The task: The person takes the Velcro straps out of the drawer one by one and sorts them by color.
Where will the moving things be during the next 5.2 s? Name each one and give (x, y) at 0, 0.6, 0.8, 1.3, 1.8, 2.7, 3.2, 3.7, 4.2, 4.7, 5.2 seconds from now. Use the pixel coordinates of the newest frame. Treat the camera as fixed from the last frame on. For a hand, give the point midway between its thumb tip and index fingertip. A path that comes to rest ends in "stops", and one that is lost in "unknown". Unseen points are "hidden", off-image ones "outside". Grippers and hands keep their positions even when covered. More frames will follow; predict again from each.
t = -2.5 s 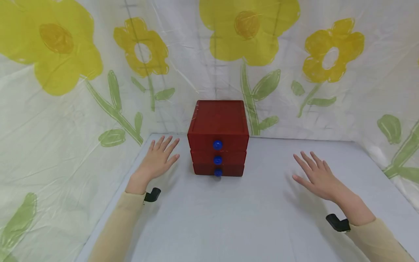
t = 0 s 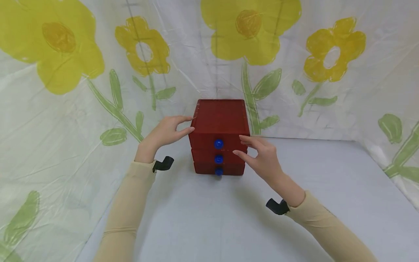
red drawer with blue knob: (219, 142) (219, 142) (219, 142) (219, 142) (219, 142) (219, 142) (218, 145) (219, 148) (218, 150) (218, 152) (218, 153)
right hand: (235, 146) (223, 149) (221, 149) (216, 149) (215, 147) (216, 149) (216, 155) (215, 160) (215, 165) (215, 168) (215, 171)

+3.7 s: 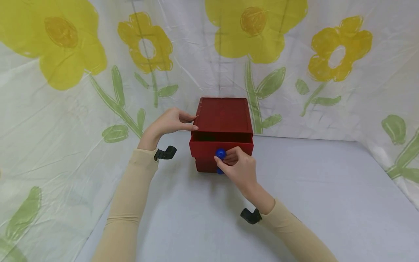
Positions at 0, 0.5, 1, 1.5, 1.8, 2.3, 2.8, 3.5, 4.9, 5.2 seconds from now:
red drawer with blue knob: (221, 147) (221, 149) (221, 151) (220, 152) (221, 154) stops
right hand: (218, 159) (218, 164) (218, 167) (218, 170) (217, 172) (217, 174) (217, 175) (218, 176) (244, 167) (248, 161)

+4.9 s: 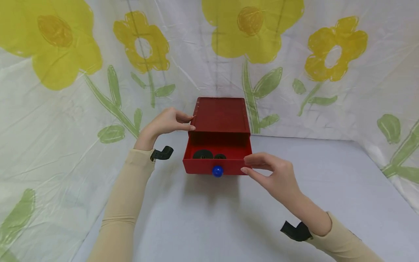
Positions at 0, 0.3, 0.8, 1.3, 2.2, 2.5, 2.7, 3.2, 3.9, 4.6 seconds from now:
right hand: (242, 167) (245, 161) (248, 150) (242, 141) (224, 143) (220, 144) (218, 146) (215, 152) (217, 157) (217, 158)

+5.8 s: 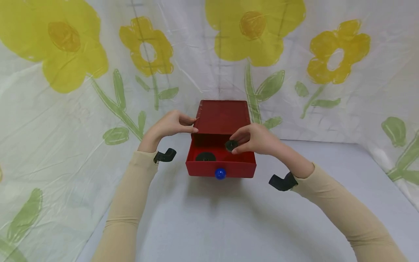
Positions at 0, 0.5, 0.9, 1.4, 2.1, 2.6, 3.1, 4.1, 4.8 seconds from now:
small black Velcro roll: (231, 146) (242, 143) (251, 142) (262, 141) (271, 148) (275, 150) (276, 151) stops
right hand: (229, 146) (239, 143) (248, 142) (259, 142) (269, 149) (272, 151) (273, 152) stops

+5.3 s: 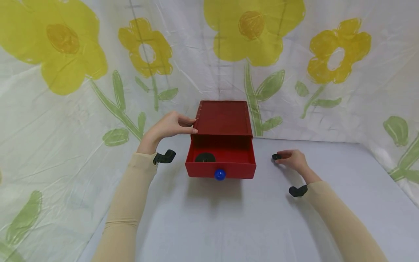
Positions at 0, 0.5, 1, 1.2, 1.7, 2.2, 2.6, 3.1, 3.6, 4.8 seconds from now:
right hand: (275, 157) (275, 159) (275, 159) (277, 159) (281, 158) (280, 155) (274, 153) (262, 145) (248, 141) (215, 145)

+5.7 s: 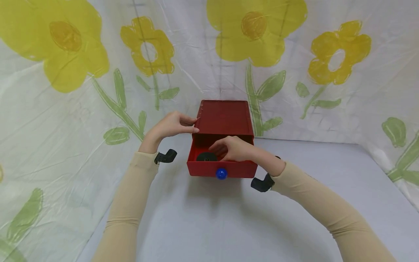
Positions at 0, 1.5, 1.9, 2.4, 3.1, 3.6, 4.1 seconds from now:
large black Velcro roll: (207, 157) (210, 156) (216, 152) (225, 148) (237, 146) (248, 144) (259, 141)
right hand: (211, 157) (210, 156) (214, 152) (223, 147) (236, 146) (247, 143) (258, 141)

